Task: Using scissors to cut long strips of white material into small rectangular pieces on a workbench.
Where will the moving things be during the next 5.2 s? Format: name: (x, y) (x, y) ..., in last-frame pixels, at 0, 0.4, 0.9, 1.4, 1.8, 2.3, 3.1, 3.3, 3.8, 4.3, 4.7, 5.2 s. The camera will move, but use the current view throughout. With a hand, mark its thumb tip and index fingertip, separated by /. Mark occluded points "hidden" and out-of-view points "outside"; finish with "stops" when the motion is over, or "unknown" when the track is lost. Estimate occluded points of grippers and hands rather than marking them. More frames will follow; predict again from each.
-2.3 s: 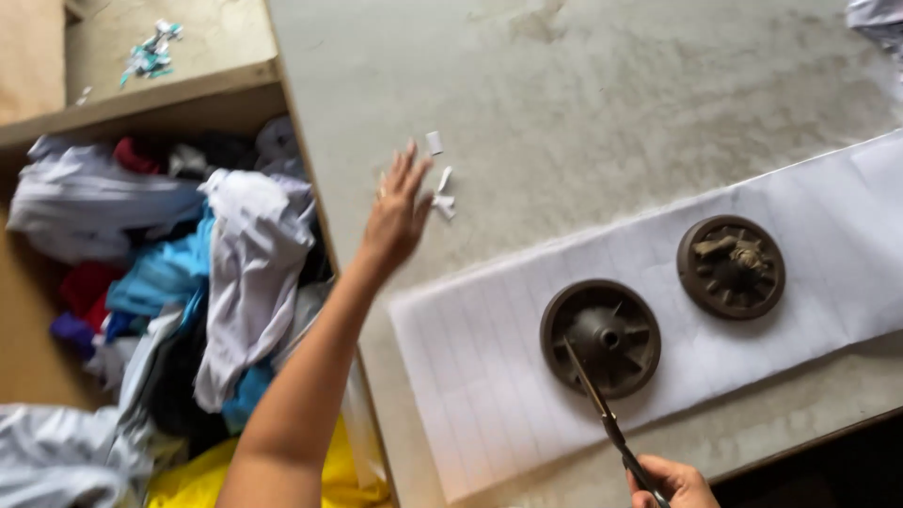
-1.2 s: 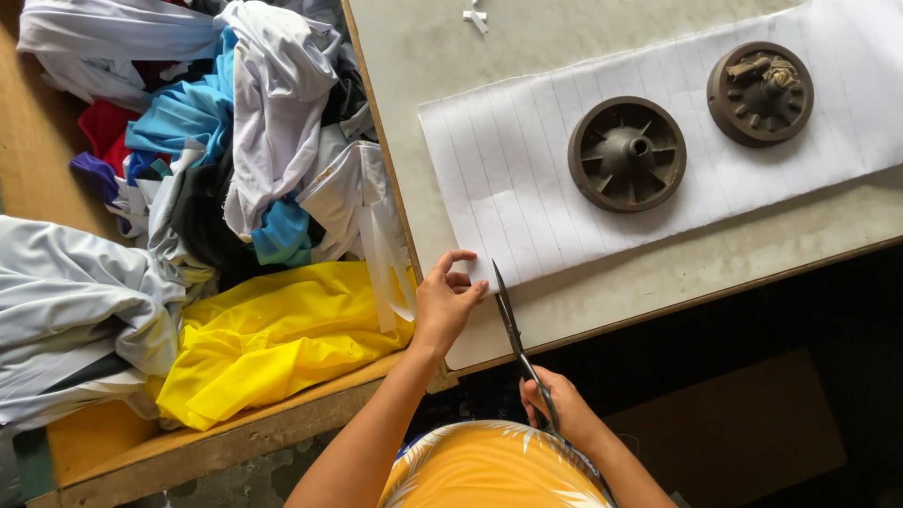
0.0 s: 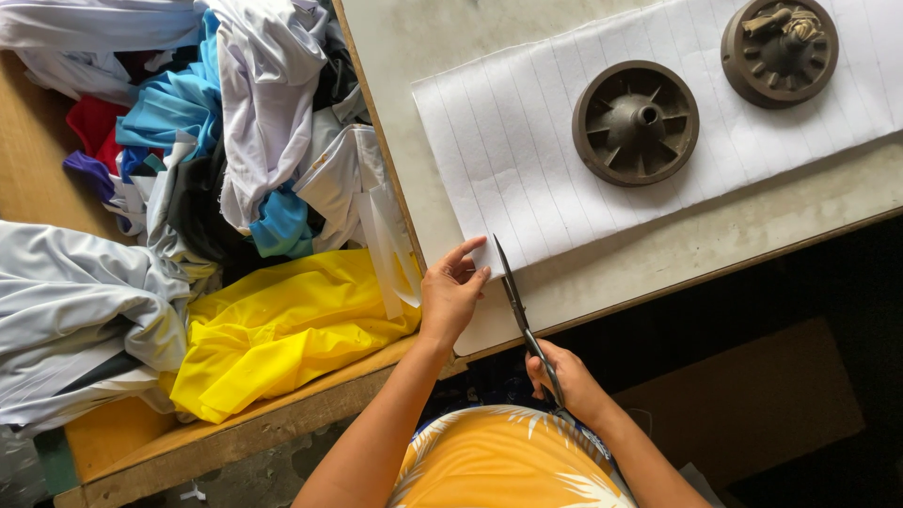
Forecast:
large black scissors: (521, 316) (519, 314) (521, 317) (520, 316) (520, 315) (516, 302) (512, 291) (511, 288) (509, 284) (506, 270) (505, 264) (499, 247)
long folded white strip: hidden hidden hidden hidden hidden (481, 251) (481, 242) (480, 239) (477, 232) (476, 227) (472, 216) (471, 208)
left hand: (489, 270)/(485, 239) (490, 268)/(484, 240) (491, 268)/(486, 242) (490, 271)/(482, 243) (491, 270)/(481, 242) (492, 271)/(482, 242) (473, 218)/(468, 210) (470, 224)/(469, 211) (469, 223)/(468, 208) (469, 221)/(468, 210) (458, 196)/(457, 183) (459, 197)/(457, 182)
right hand: (530, 357)/(532, 373) (524, 352)/(531, 371) (525, 358)/(538, 376) (522, 359)/(540, 380) (520, 357)/(542, 381) (516, 341)/(533, 364) (512, 330)/(530, 354) (510, 327)/(527, 350) (506, 322)/(526, 345) (498, 294)/(518, 318) (496, 294)/(518, 317) (491, 277)/(506, 301)

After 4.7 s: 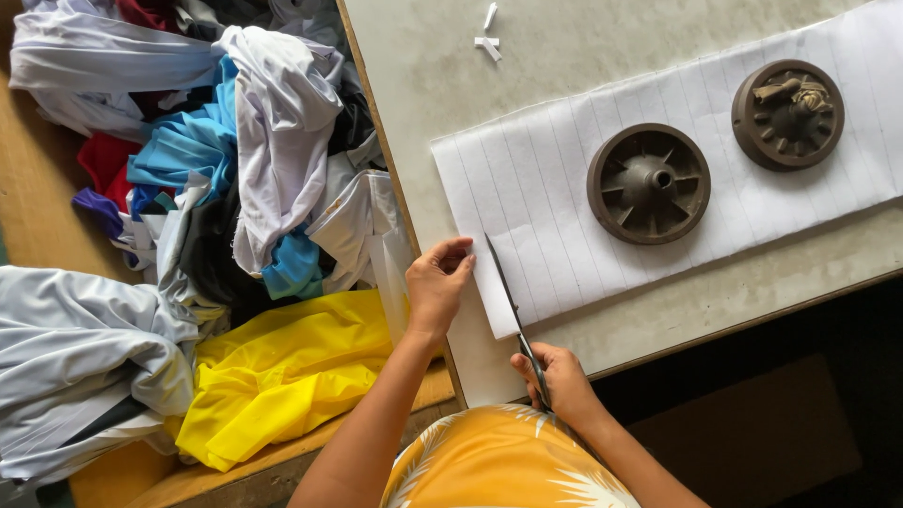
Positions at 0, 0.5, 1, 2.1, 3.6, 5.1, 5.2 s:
large black scissors: (518, 323) (513, 306) (510, 298) (504, 278) (486, 241) (481, 217) (483, 208)
long folded white strip: (487, 277) (486, 268) (484, 264) (478, 252) (470, 241) stops
left hand: (473, 257)/(472, 243) (474, 257)/(473, 242) (473, 254)/(471, 238) (465, 222)/(463, 208) (453, 179)/(447, 162) (448, 177)/(446, 156) (448, 176)/(445, 154)
right hand: (510, 354)/(530, 377) (506, 338)/(519, 360) (501, 328)/(519, 352) (495, 308)/(520, 334) (478, 275)/(513, 298) (469, 241)/(491, 267) (479, 243)/(494, 265)

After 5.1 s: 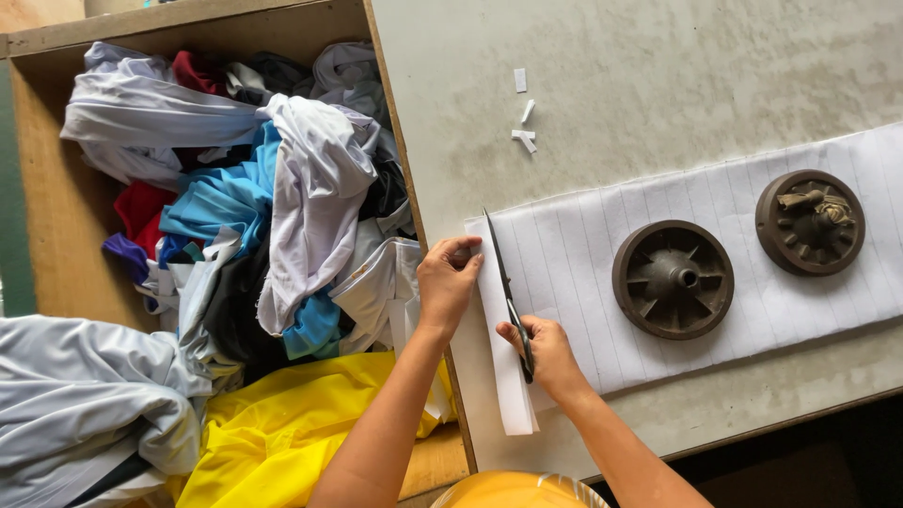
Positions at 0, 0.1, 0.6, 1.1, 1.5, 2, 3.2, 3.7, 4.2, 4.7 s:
large black scissors: (509, 298) (514, 291) (615, 242) (608, 188) (599, 185) (604, 162) (657, 355) (624, 363) (610, 364) (606, 371)
long folded white strip: (499, 327) (499, 329) (492, 263) (505, 212) (496, 207) (503, 227) (605, 210) (652, 236) (636, 241) (402, 301)
left hand: (480, 258)/(480, 238) (481, 258)/(479, 236) (526, 200)/(547, 178) (530, 163)/(553, 143) (522, 160)/(544, 141) (529, 178)/(543, 149) (525, 324)/(556, 294) (540, 365)/(587, 323) (528, 376)/(573, 333) (411, 413)/(413, 361)
right hand: (497, 322)/(517, 348) (507, 327)/(521, 349) (660, 293)/(663, 301) (641, 231)/(662, 239) (619, 229)/(655, 233) (616, 218)/(631, 224) (722, 430)/(728, 408) (700, 436)/(707, 402) (669, 437)/(698, 400) (676, 417)/(690, 410)

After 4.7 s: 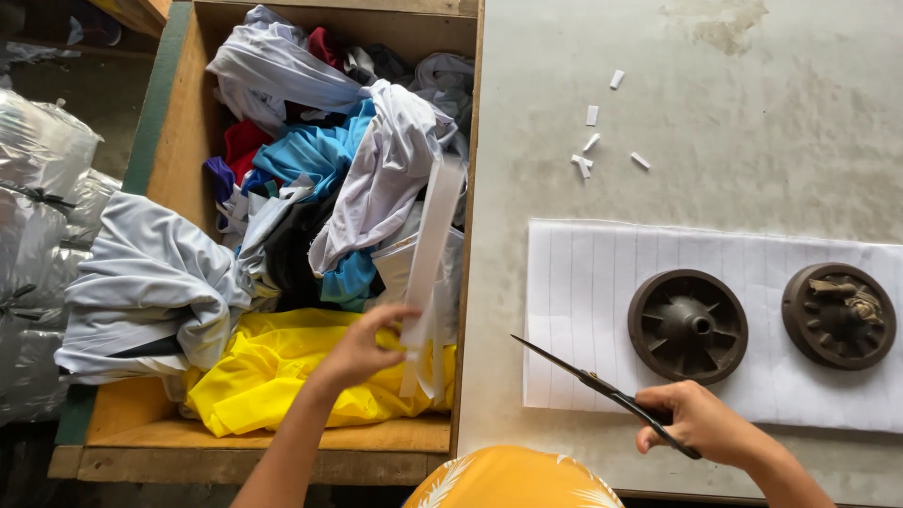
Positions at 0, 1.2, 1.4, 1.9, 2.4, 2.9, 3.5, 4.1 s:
large black scissors: (593, 381) (590, 479) (590, 496) (546, 460) (547, 457) stops
long folded white strip: (432, 254) (414, 313) stops
left hand: (408, 359)/(423, 316) (495, 321)/(493, 310) (493, 376)/(485, 373) (540, 387)/(524, 379) (537, 390)/(535, 381) (537, 390)/(535, 382) (535, 393)/(535, 363) (536, 393)/(535, 362)

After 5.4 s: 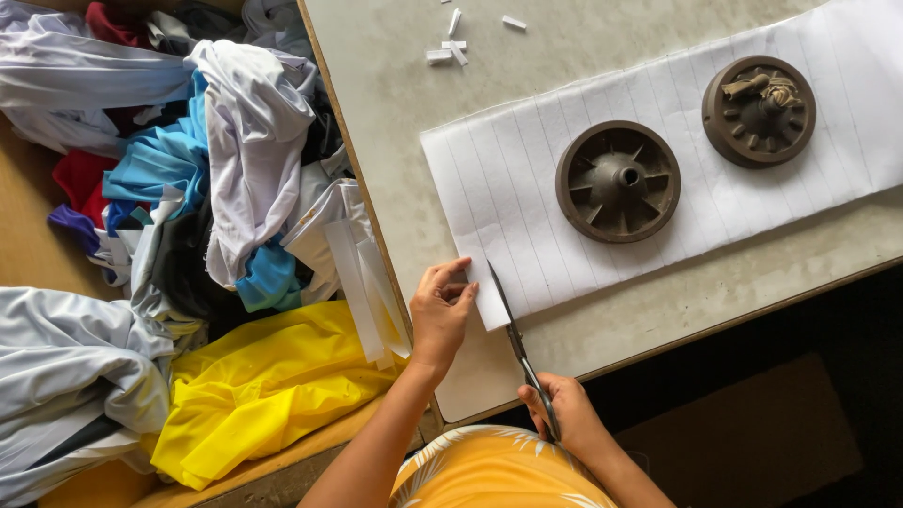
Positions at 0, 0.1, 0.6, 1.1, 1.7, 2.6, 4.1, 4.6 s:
large black scissors: (518, 346) (518, 345) (515, 333) (511, 316) (506, 301) (496, 277) (478, 236) (474, 213)
long folded white strip: (488, 294) (488, 293) (482, 283) (479, 273) (477, 260) (465, 243) stops
left hand: (476, 284)/(470, 259) (476, 284)/(469, 259) (475, 283)/(470, 259) (468, 258)/(461, 235) (458, 236)/(452, 212) (446, 202)/(444, 182) (434, 174)/(431, 152) (438, 180)/(436, 153)
right hand: (517, 385)/(537, 412) (517, 383)/(537, 411) (508, 362)/(529, 387) (504, 347)/(527, 373) (499, 334)/(521, 360) (489, 308)/(509, 339) (468, 265)/(504, 289) (464, 238)/(487, 270)

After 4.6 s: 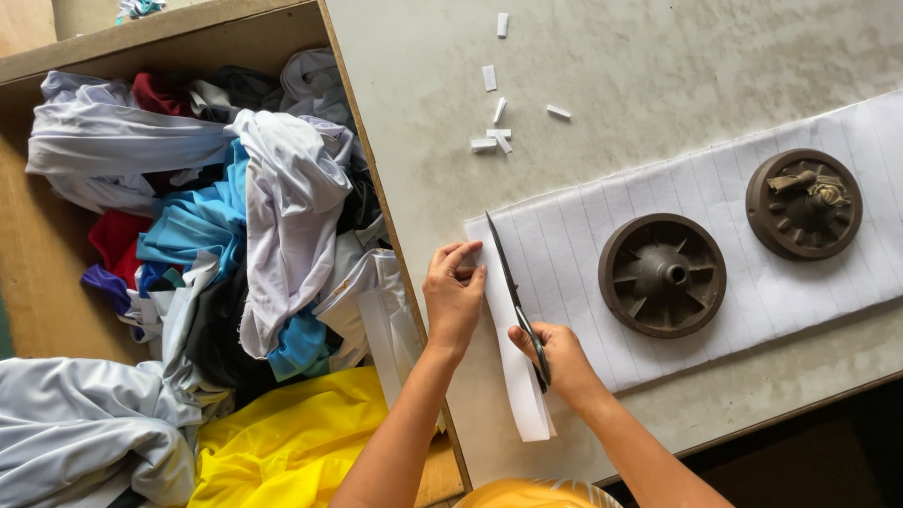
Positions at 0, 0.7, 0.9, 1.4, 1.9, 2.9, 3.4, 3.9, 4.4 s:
large black scissors: (516, 301) (553, 295) (601, 289) (621, 220) (597, 202) (701, 43) (667, 281) (596, 449) (557, 418)
long folded white strip: (509, 333) (456, 333) (435, 338) (483, 262) (469, 245) (544, 315) (457, 283) (585, 314) (553, 316)
left hand: (483, 270)/(481, 243) (464, 272)/(472, 240) (459, 267)/(493, 236) (510, 203)/(552, 175) (498, 184)/(531, 158) (527, 353)/(525, 341) (444, 418)/(455, 401) (468, 477)/(514, 452) (454, 486)/(490, 468)
right hand: (507, 327)/(530, 360) (582, 358)/(581, 365) (659, 358)/(643, 354) (668, 277)/(675, 281) (628, 255)/(650, 258) (608, 196)/(644, 179) (681, 377)/(676, 370) outside/(676, 499) (626, 501)/(653, 480)

